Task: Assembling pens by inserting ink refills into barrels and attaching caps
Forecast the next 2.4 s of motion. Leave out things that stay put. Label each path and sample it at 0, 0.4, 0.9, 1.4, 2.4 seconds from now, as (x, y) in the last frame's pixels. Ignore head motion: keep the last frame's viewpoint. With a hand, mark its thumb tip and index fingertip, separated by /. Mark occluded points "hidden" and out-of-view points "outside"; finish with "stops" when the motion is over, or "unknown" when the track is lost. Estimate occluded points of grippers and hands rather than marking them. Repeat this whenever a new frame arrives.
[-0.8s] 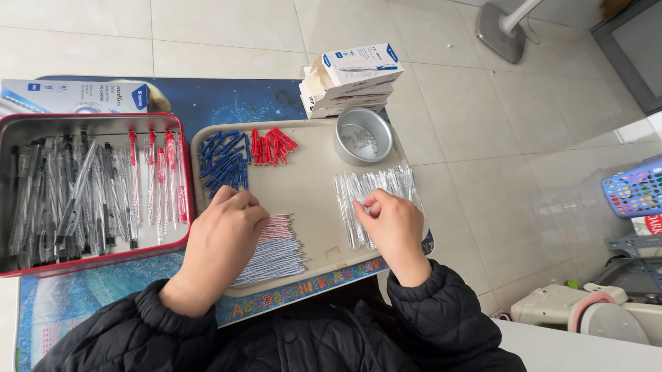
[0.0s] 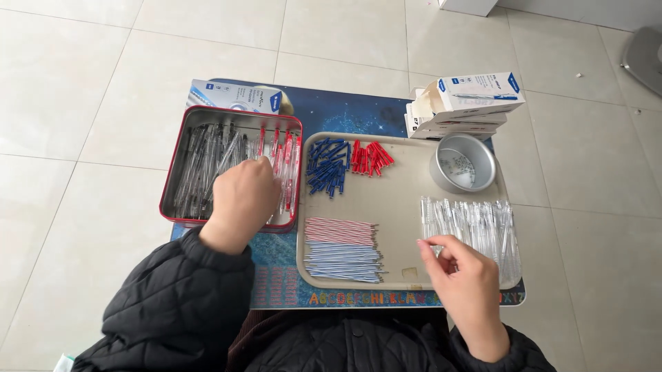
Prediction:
clear pen with red cap: (275, 163) (277, 172) (404, 263) (424, 275) (415, 285)
left hand: (270, 180)/(261, 185) (272, 181)/(256, 192) (394, 279)/(384, 273) (401, 294)/(391, 258) (371, 279)/(367, 278)
right hand: (422, 247)/(428, 251) (418, 250)/(424, 258) (398, 265)/(401, 253) (417, 274)/(411, 256) (402, 288)/(402, 267)

